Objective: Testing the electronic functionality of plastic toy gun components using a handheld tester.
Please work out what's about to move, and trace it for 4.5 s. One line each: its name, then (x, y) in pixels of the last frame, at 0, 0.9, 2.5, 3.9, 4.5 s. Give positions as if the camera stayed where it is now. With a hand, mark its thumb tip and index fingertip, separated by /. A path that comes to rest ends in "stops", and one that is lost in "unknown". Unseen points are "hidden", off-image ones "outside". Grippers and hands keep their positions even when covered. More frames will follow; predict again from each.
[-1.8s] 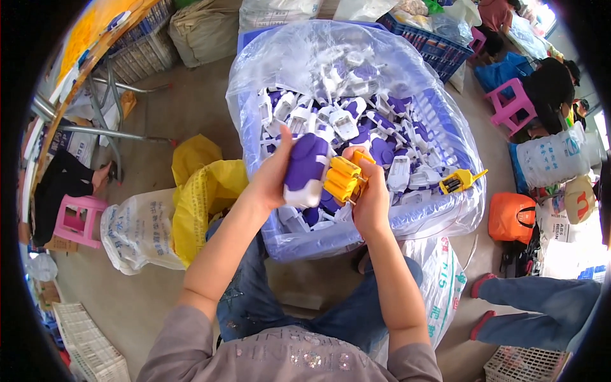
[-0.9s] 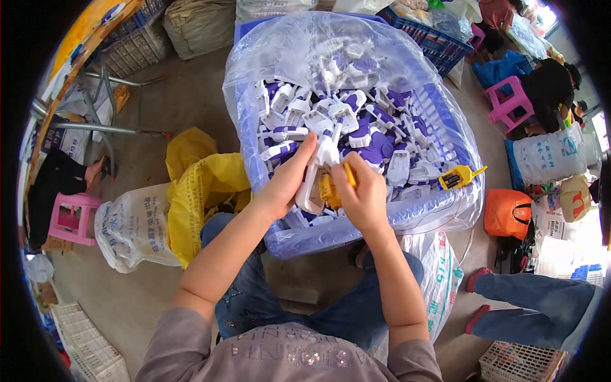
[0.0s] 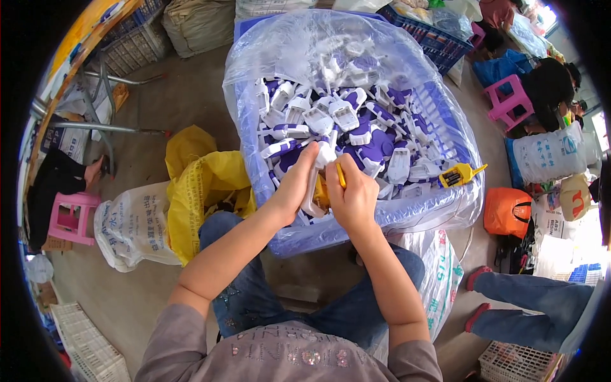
yellow battery tester with red wire: (327, 185) (332, 188) (313, 177) (368, 126) (382, 136)
purple and white plastic toy: (317, 178) (354, 162) (326, 142) hidden hidden
left hand: (314, 145)/(335, 157) (303, 150)/(345, 124) (270, 118)/(311, 115) (291, 202)/(297, 194) (303, 128)/(324, 99)
right hand: (332, 164)/(337, 171) (349, 166)/(314, 174) (342, 168)/(318, 151) (387, 134)/(368, 131) (392, 137)/(357, 128)

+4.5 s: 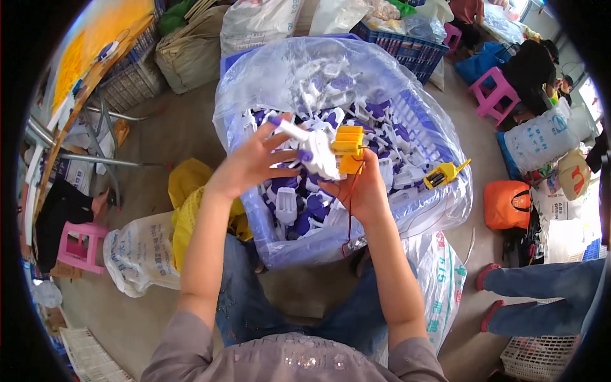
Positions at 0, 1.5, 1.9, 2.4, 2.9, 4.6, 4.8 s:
yellow battery tester with red wire: (349, 148) (302, 183) (321, 176) (302, 183) (290, 202) (294, 184) (298, 174)
purple and white plastic toy: (315, 151) (291, 169) (299, 166) (285, 177) (309, 179) (280, 140) (197, 155)
left hand: (271, 149)/(292, 123) (280, 143)/(301, 154) (266, 125)/(305, 135) (268, 144)/(290, 152) (263, 161)/(315, 144) (223, 138)/(261, 121) (176, 165)/(184, 137)
right hand: (358, 147)/(327, 144) (300, 174)/(310, 169) (317, 164)/(322, 163) (302, 169)/(310, 168) (295, 187)/(275, 203) (305, 171)/(289, 166) (304, 170)/(302, 173)

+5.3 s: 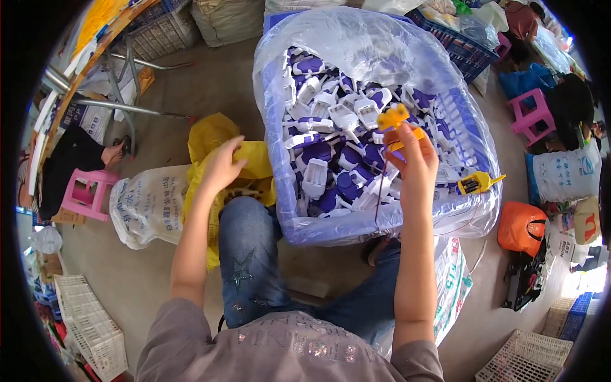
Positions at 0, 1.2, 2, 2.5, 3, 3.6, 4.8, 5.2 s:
yellow battery tester with red wire: (398, 127) (377, 152) (340, 171) (340, 172) (337, 159) (339, 175) (327, 158) (347, 152)
purple and white plastic toy: hidden (349, 149) (333, 152) (332, 161) (325, 153) (367, 157) (342, 121) (336, 102)
left hand: (250, 163)/(246, 139) (308, 95)/(361, 108) (338, 112)/(357, 130) (341, 123)/(355, 136) (318, 121)/(335, 132) (322, 128)/(362, 118) (292, 89)/(335, 84) (266, 85)/(301, 73)
right hand: (408, 129)/(399, 127) (396, 148)/(370, 140) (355, 161)/(352, 157) (352, 163)/(356, 158) (341, 155)/(349, 148) (345, 161)/(330, 159) (371, 152)/(355, 130) (363, 145)/(349, 138)

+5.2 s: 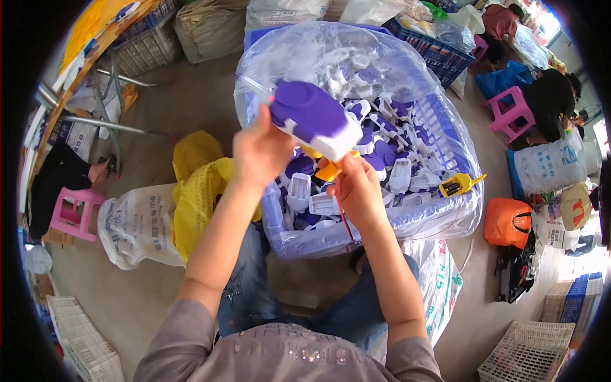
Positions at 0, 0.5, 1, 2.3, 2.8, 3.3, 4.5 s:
yellow battery tester with red wire: (327, 165) (341, 143) (387, 130) (327, 183) (334, 163) (326, 188) hidden
purple and white plastic toy: (314, 118) (225, 202) hidden hidden hidden hidden hidden
purple and white plastic toy: (326, 204) (326, 204) (337, 202) (324, 168) (324, 159) (353, 165) (331, 133)
left hand: (247, 105)/(280, 91) (226, 207)/(224, 185) (331, 212)/(328, 191) (326, 137)/(339, 149) (312, 132)/(326, 141) (307, 152)/(350, 131) (262, 112)/(327, 97)
right hand: (343, 158)/(329, 152) (351, 150)/(352, 142) (402, 136)/(394, 128) (334, 164)/(342, 168) (335, 150)/(346, 151) (330, 178)/(320, 183) (364, 157)/(346, 135)

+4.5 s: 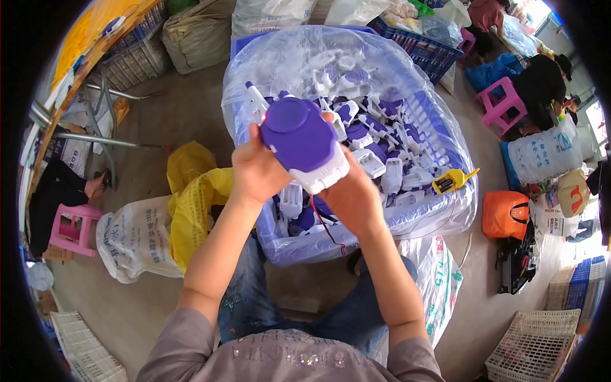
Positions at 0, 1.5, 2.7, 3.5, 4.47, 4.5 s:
yellow battery tester with red wire: hidden (333, 155) (388, 153) (318, 192) (320, 170) (333, 167)
purple and white plastic toy: (291, 199) (291, 199) (347, 202) (304, 181) (295, 162) (302, 159)
left hand: (243, 123)/(309, 103) (266, 174)/(268, 163) (330, 187)/(349, 183) (288, 145)/(314, 157) (270, 141)/(287, 145) (267, 136)/(288, 139)
right hand: (349, 161)/(331, 139) (347, 152)/(355, 134) (404, 149)/(392, 141) (322, 174)/(327, 179) (310, 165)/(315, 157) (320, 160)/(318, 154)

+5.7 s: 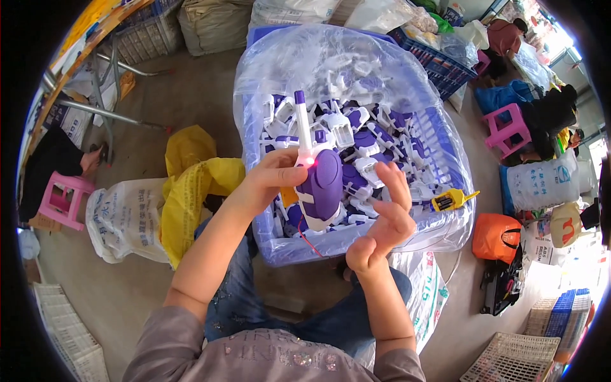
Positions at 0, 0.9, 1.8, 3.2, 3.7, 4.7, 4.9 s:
yellow battery tester with red wire: (288, 195) (310, 199) (374, 172) (318, 205) (317, 191) (287, 194) (284, 191)
purple and white plastic toy: (320, 187) (323, 164) (215, 202) hidden hidden hidden hidden
left hand: (303, 173)/(324, 161) (264, 143)/(309, 136) (218, 195)/(201, 172) (314, 152)/(331, 166) (304, 162)/(324, 178) (270, 161)/(308, 144) (287, 165)/(312, 150)
right hand: (360, 238)/(370, 195) (342, 191)/(321, 166) (386, 166)/(383, 169) (324, 182)/(330, 188) (322, 173)/(325, 179) (339, 174)/(331, 166) (367, 193)/(385, 176)

